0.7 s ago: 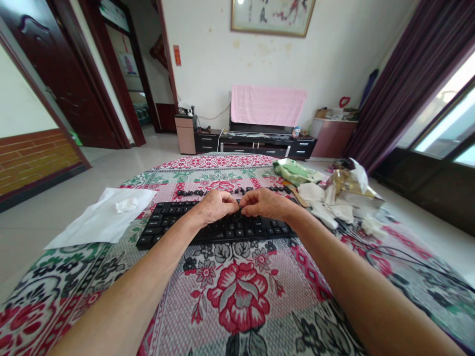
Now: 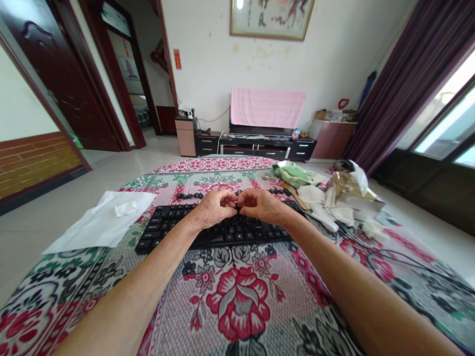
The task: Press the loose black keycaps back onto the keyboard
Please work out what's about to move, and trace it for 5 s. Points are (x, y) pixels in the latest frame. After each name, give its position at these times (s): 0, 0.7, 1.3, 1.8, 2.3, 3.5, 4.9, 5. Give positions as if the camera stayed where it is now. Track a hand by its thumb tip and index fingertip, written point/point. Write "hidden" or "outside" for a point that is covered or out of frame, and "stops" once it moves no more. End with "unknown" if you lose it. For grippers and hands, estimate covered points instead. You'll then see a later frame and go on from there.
small black keycap: (237, 205) (236, 206) (236, 208) (239, 213) (239, 218) (241, 220) (237, 200) (235, 202)
left hand: (237, 214)/(238, 203) (236, 212)/(237, 205) (236, 208)/(235, 206) (233, 207)/(233, 209) (233, 211)/(233, 213) (239, 220)/(237, 222) (235, 199)/(234, 196) (235, 200)/(234, 198)
right hand: (243, 213)/(241, 207) (242, 215)/(235, 209) (240, 213)/(234, 209) (248, 219)/(241, 217) (246, 224)/(241, 221) (247, 223)/(243, 225) (235, 206)/(238, 207) (236, 206)/(238, 205)

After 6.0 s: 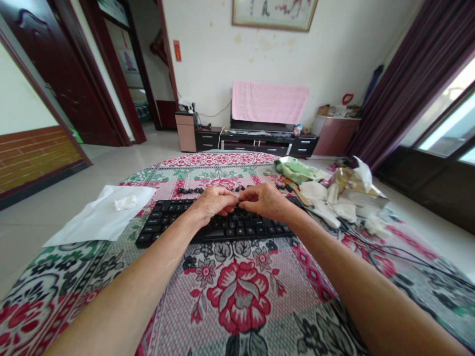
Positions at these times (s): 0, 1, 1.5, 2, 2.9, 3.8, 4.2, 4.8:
small black keycap: (238, 201) (242, 212) (242, 213) (241, 213) hidden (242, 215) stops
left hand: (238, 200)/(236, 200) (239, 211)/(238, 212) (239, 215)/(239, 215) (240, 213)/(239, 216) (241, 216)/(241, 217) (240, 212)/(238, 217) stops
right hand: (245, 206)/(240, 206) (247, 218)/(245, 219) (248, 215)/(244, 218) (248, 212)/(248, 219) (259, 197)/(255, 198) (248, 214)/(248, 220) stops

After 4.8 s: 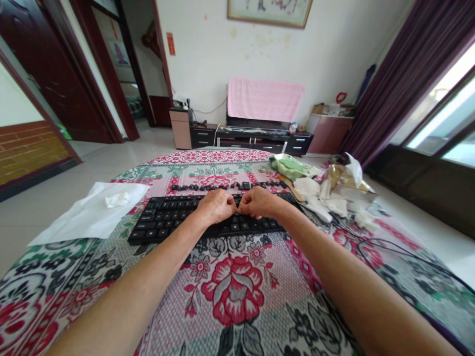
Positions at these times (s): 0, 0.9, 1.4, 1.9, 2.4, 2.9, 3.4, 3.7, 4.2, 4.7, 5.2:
small black keycap: (237, 210) (237, 211) (236, 203) (233, 199) (234, 198) (232, 202) (237, 207) stops
left hand: (233, 208)/(234, 211) (233, 212)/(235, 213) (233, 205)/(233, 207) (230, 201)/(228, 209) (233, 202)/(230, 207) (230, 203)/(229, 208) (220, 197)/(220, 203) stops
right hand: (241, 212)/(245, 214) (243, 213)/(242, 218) (241, 208)/(237, 208) (239, 205)/(232, 201) (238, 201)/(232, 199) (240, 205)/(234, 207) (244, 209)/(237, 211) (245, 212)/(238, 212) stops

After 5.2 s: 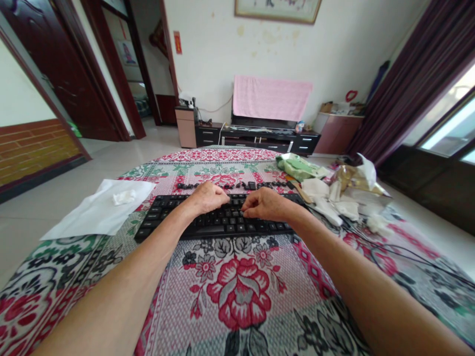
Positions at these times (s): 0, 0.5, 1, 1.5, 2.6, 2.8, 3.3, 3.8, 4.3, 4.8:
left hand: (228, 199)/(225, 205) (228, 199)/(226, 204) (216, 190)/(215, 194) (215, 191)/(215, 195) (215, 191)/(215, 195) (215, 191)/(215, 196) (245, 205)/(246, 205) (249, 210)/(249, 212) (249, 212)/(248, 214) (230, 193)/(229, 196)
right hand: (248, 214)/(244, 214) (247, 213)/(243, 215) (255, 187)/(252, 186) (250, 188)/(248, 186) (259, 207)/(256, 206) (257, 215)/(253, 213) (256, 216)/(252, 214) (257, 216)/(253, 215) (258, 215)/(253, 215) (267, 195)/(264, 197)

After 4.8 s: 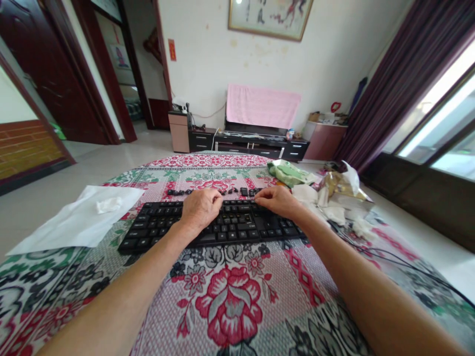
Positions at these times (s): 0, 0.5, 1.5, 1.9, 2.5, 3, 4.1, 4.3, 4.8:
large black Enter keycap: (243, 191) (243, 191) (243, 191) (243, 191) (243, 191) (243, 191) (247, 185) (247, 199) (248, 214)
right hand: (258, 201)/(255, 203) (263, 198)/(260, 200) (257, 192)/(254, 189) (247, 198)/(243, 185) (248, 196)/(241, 189) (249, 196)/(241, 191) (253, 192)/(245, 185) (256, 204)/(244, 195) (256, 220)/(246, 209)

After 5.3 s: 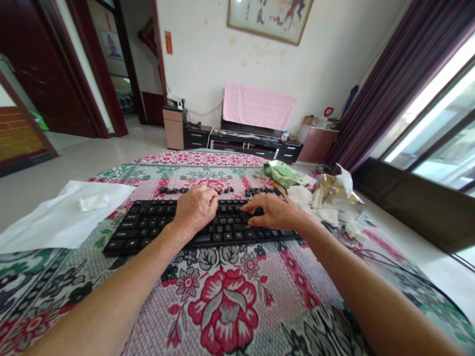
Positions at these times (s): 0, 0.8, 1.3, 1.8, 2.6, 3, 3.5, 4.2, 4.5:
left hand: (217, 198)/(216, 201) (238, 215)/(237, 218) (238, 215)/(236, 218) (239, 216)/(241, 215) (238, 217)/(241, 217) (237, 217)/(241, 217) (238, 217)/(241, 217) (246, 221)/(244, 219) (247, 221)/(243, 219)
right hand: (252, 221)/(241, 213) (253, 219)/(246, 219) (251, 220)/(246, 222) (252, 219)/(245, 222) (252, 194)/(245, 189) (250, 195)/(246, 192) (267, 203)/(260, 202) (281, 200)/(272, 198) (281, 201)/(273, 199)

